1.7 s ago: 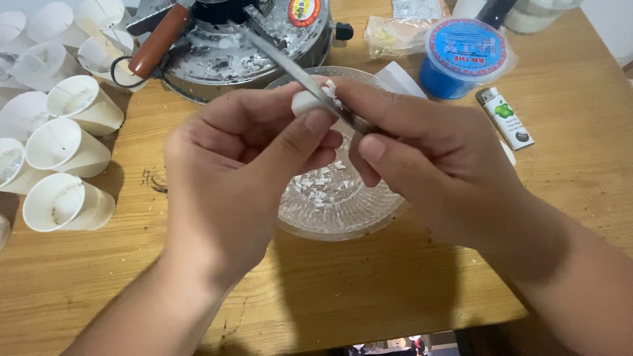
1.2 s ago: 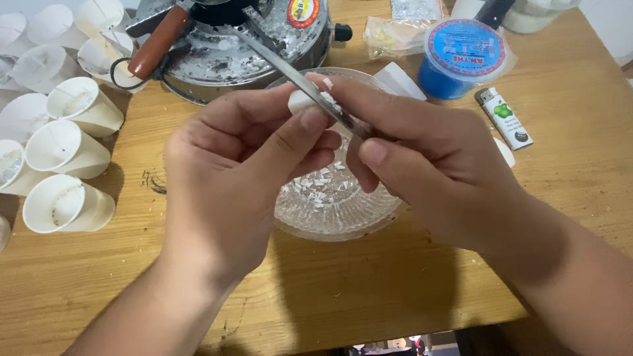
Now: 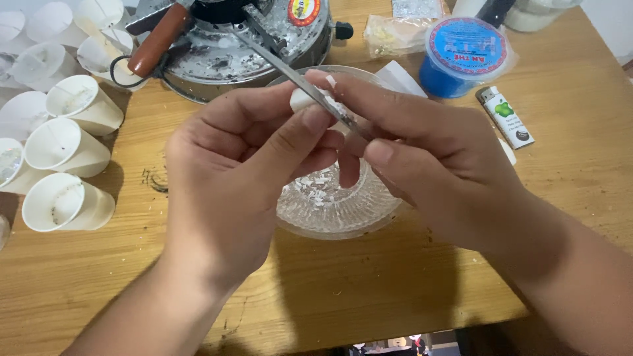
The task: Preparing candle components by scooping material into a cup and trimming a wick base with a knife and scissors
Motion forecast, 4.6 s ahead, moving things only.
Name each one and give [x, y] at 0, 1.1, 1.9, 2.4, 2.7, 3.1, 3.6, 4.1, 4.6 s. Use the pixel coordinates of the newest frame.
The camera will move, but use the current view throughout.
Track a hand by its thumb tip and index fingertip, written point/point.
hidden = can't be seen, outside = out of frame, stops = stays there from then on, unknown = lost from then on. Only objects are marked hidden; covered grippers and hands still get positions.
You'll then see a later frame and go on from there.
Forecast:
left hand: [312, 120]/[305, 98] [319, 118]/[321, 97] [321, 120]/[320, 104] [320, 121]/[318, 102] [319, 121]/[321, 98] [319, 121]/[318, 103] [317, 121]/[315, 99] [320, 123]/[315, 102] [313, 122]/[298, 108]

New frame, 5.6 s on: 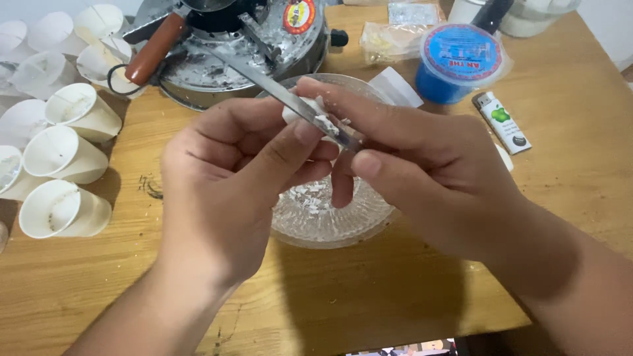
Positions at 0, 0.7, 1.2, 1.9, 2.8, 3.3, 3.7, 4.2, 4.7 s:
left hand: [304, 129]/[295, 115] [293, 129]/[280, 118] [296, 128]/[292, 107] [302, 132]/[292, 111] [301, 132]/[296, 108] [298, 128]/[298, 107] [295, 130]/[284, 123] [302, 127]/[307, 127] [306, 131]/[310, 124]
right hand: [357, 154]/[313, 91] [348, 164]/[299, 89] [352, 156]/[305, 88] [355, 149]/[313, 90] [360, 149]/[310, 88] [357, 152]/[309, 89] [351, 157]/[303, 89] [348, 156]/[305, 91] [350, 151]/[311, 92]

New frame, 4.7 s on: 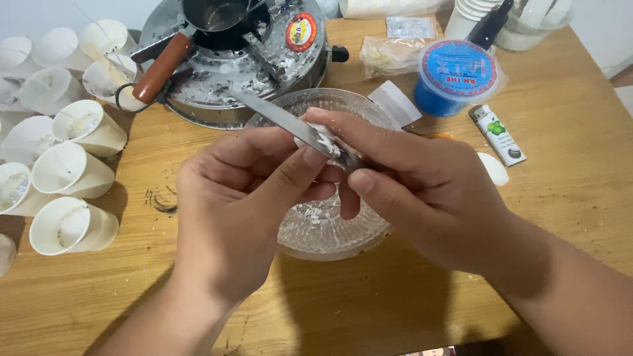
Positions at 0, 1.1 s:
small metal knife: [308, 135] [310, 158]

